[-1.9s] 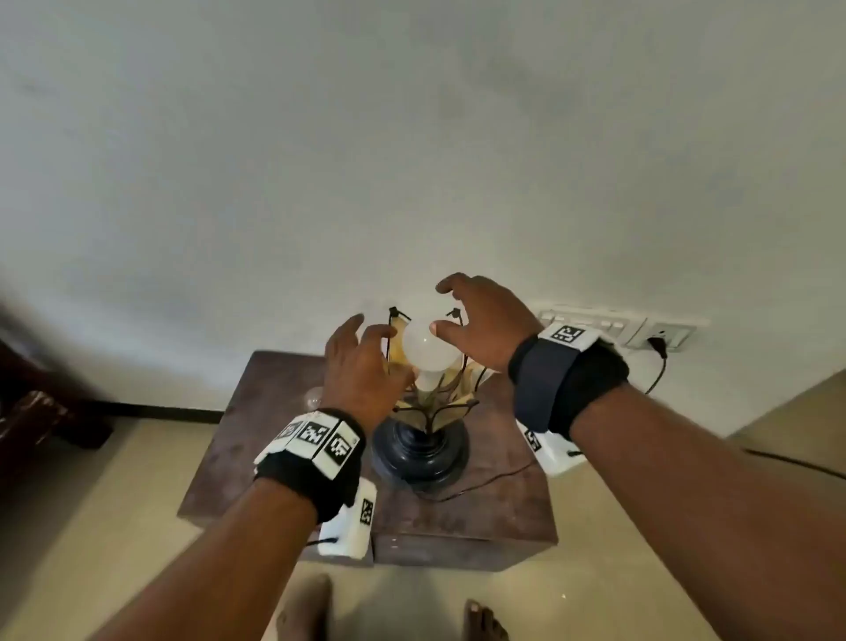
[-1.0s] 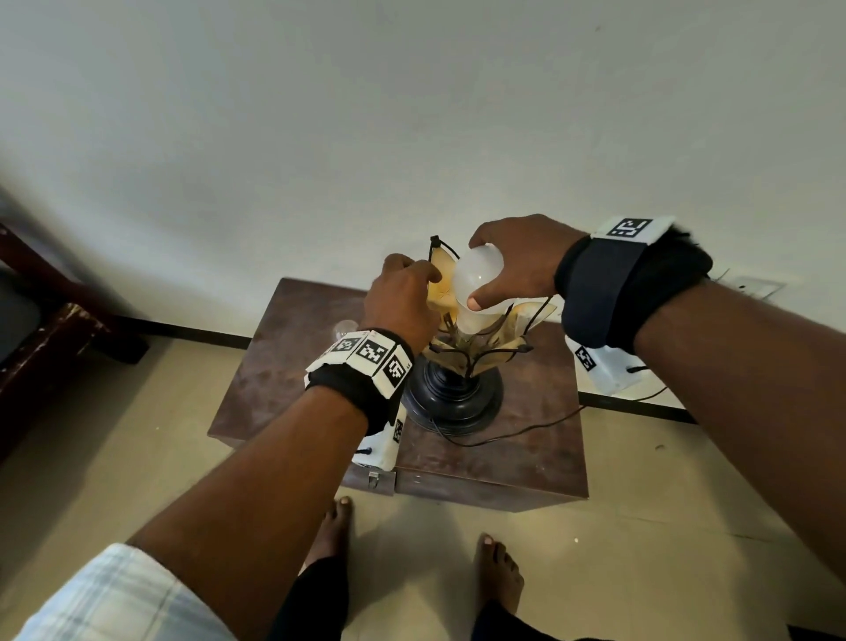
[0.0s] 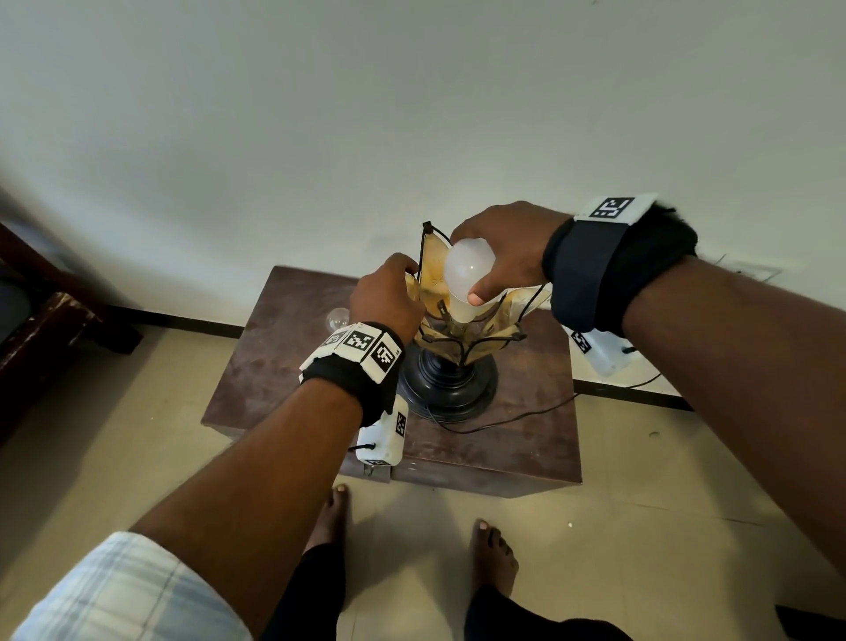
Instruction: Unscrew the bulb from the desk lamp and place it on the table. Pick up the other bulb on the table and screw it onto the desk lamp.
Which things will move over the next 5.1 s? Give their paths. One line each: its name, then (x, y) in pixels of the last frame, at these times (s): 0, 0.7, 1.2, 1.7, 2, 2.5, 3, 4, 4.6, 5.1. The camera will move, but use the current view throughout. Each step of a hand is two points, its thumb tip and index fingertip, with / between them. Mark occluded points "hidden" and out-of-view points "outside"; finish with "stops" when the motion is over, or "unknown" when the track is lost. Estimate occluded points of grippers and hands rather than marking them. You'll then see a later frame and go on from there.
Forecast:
white LED bulb: (468, 275) (480, 277) (485, 271) (501, 241) (501, 187) (272, 153) (144, 288) (278, 329) (289, 320) (294, 323)
small clear glass bulb: (337, 320) (337, 320) (337, 320) (337, 320) (337, 320) (337, 320) (337, 320) (336, 325) (340, 326) (350, 334)
left hand: (418, 299)/(417, 267) (415, 297)/(418, 269) (417, 298)/(416, 270) (429, 261)/(389, 234) (414, 205)/(415, 170) (358, 197)/(278, 85) (216, 290)/(156, 219) (311, 351)/(284, 297) (318, 339)/(275, 292) (317, 341)/(285, 301)
right hand: (467, 301)/(458, 243) (495, 300)/(462, 241) (499, 291)/(469, 233) (499, 267)/(486, 200) (481, 180)/(509, 134) (247, 72)/(334, 115) (227, 270)/(229, 212) (336, 332)/(346, 312) (334, 332)/(343, 311) (339, 336)/(358, 312)

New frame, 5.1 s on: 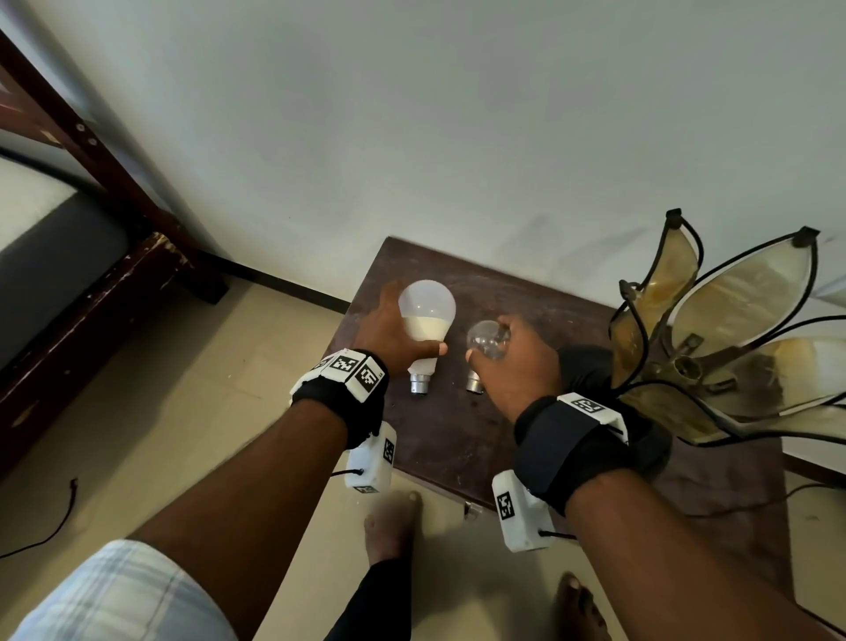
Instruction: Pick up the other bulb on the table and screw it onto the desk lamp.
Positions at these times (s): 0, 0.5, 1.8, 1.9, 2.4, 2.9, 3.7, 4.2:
white LED bulb: (426, 325) (445, 332) (449, 333) (449, 332) (445, 331) (457, 341) stops
small clear glass bulb: (485, 346) (497, 361) (497, 370) (497, 370) (501, 374) (488, 460) outside (771, 329)
left hand: (440, 347)/(403, 287) (460, 358)/(427, 291) (452, 364)/(414, 291) (456, 362)/(417, 296) (453, 367)/(417, 304) (444, 362)/(406, 291) (644, 376)/(642, 287) (659, 413)/(670, 357)
right hand: (472, 348)/(498, 318) (484, 362)/(515, 329) (485, 374)/(512, 341) (484, 374)/(513, 343) (486, 382)/(518, 353) (461, 495)/(489, 424) outside (815, 365)/(735, 296)

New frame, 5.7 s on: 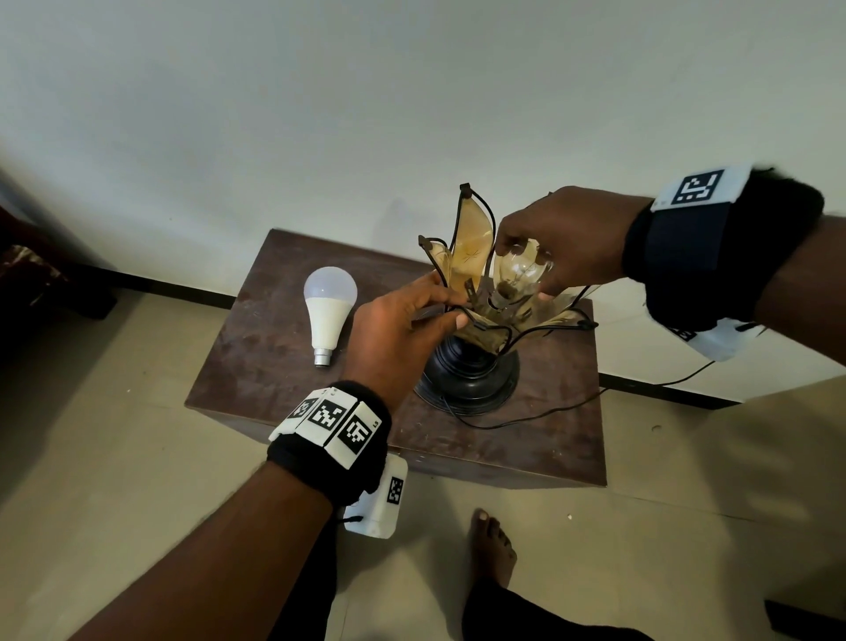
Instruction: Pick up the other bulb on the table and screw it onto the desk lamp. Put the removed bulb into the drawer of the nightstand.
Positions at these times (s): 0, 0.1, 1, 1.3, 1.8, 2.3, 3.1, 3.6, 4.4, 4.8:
white LED bulb: (328, 308) (328, 308) (328, 308) (328, 308) (328, 308) (328, 308) (328, 308) (325, 305) (340, 314) (386, 359)
small clear glass bulb: (520, 271) (518, 271) (508, 281) (509, 275) (502, 274) (504, 271) (512, 271) stops
left hand: (461, 316)/(465, 296) (459, 314)/(463, 296) (457, 311)/(463, 297) (455, 309)/(462, 296) (457, 310)/(461, 299) (458, 311)/(464, 296) (374, 293)/(370, 268) (349, 337)/(315, 344) (341, 350)/(346, 377) (370, 421)/(383, 432)
right hand: (540, 299)/(504, 253) (539, 299)/(502, 254) (530, 305)/(498, 257) (524, 303)/(496, 256) (500, 303)/(501, 255) (497, 298)/(494, 245) (512, 247)/(498, 197) (364, 302)/(380, 331) (388, 426)/(384, 423) (377, 409)/(366, 419)

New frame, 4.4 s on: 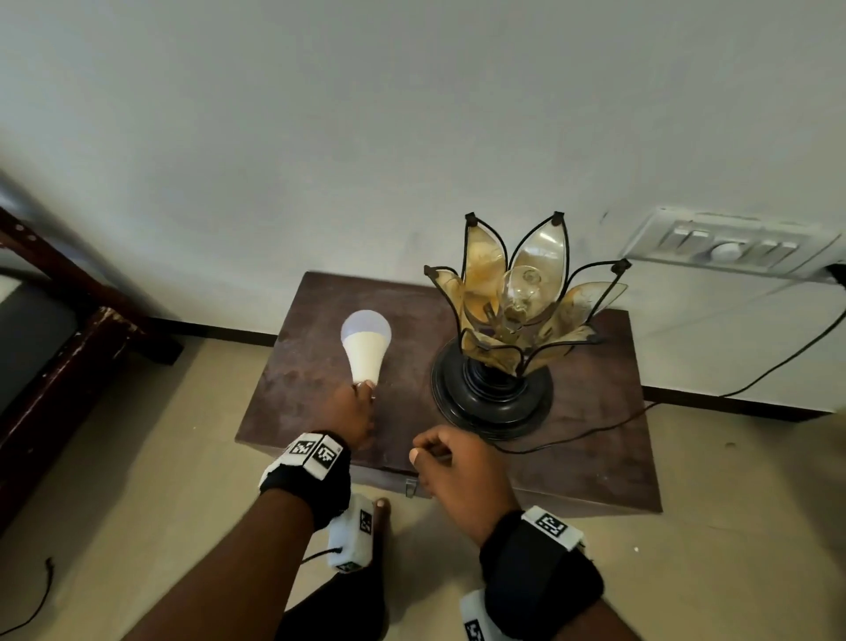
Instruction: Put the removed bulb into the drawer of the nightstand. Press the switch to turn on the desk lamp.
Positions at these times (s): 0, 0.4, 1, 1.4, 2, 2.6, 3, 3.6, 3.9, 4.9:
white LED bulb: (366, 346) (403, 386) (471, 468) (455, 469) (438, 524) (386, 482) hidden hidden hidden hidden
brown wooden nightstand door: (370, 477) (370, 477) (370, 477) (313, 499) (257, 565) (241, 562) (264, 534) (275, 535) (288, 531) (331, 476)
left hand: (370, 381)/(376, 407) (395, 449)/(409, 460) (411, 514)/(398, 499) (413, 488)/(407, 483) (369, 584)/(369, 572) (327, 615)/(339, 603) (339, 609)/(345, 597) (335, 611)/(346, 597) (361, 588)/(360, 586) (416, 484)/(413, 484)
right hand: (413, 453)/(410, 451) (398, 437)/(391, 447) (453, 519)/(469, 506) (454, 522)/(467, 506) (446, 576)/(462, 575) (370, 515)/(388, 517) (390, 479)/(399, 464) (387, 469)/(398, 475) (392, 530)/(403, 549) (462, 520)/(463, 539)

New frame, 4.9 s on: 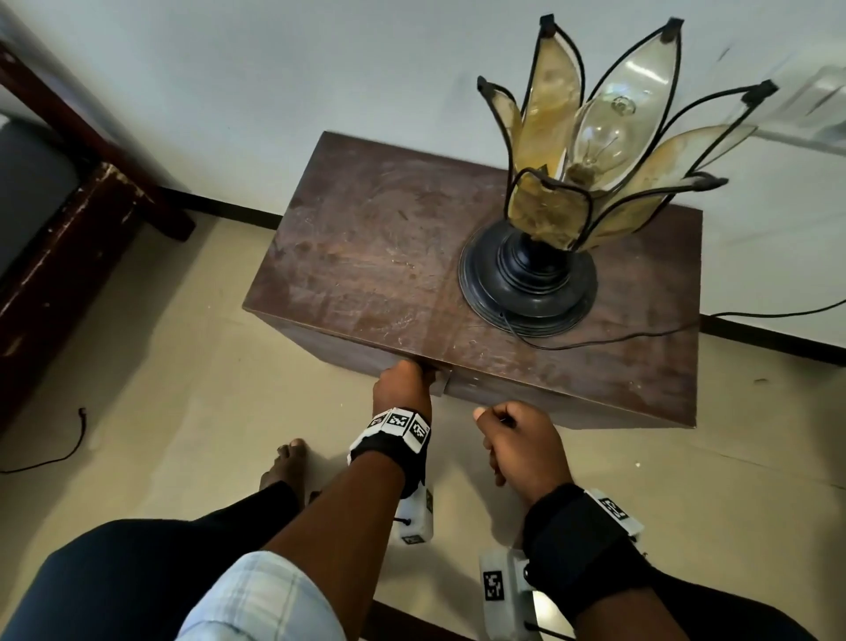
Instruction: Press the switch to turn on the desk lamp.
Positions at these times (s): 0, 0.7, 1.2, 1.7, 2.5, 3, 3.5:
left hand: (431, 373)/(428, 373) (525, 368)/(493, 363) (687, 406)/(654, 389) unknown
right hand: (479, 409)/(478, 427) (590, 360)/(579, 382) (835, 353)/(816, 387) unknown

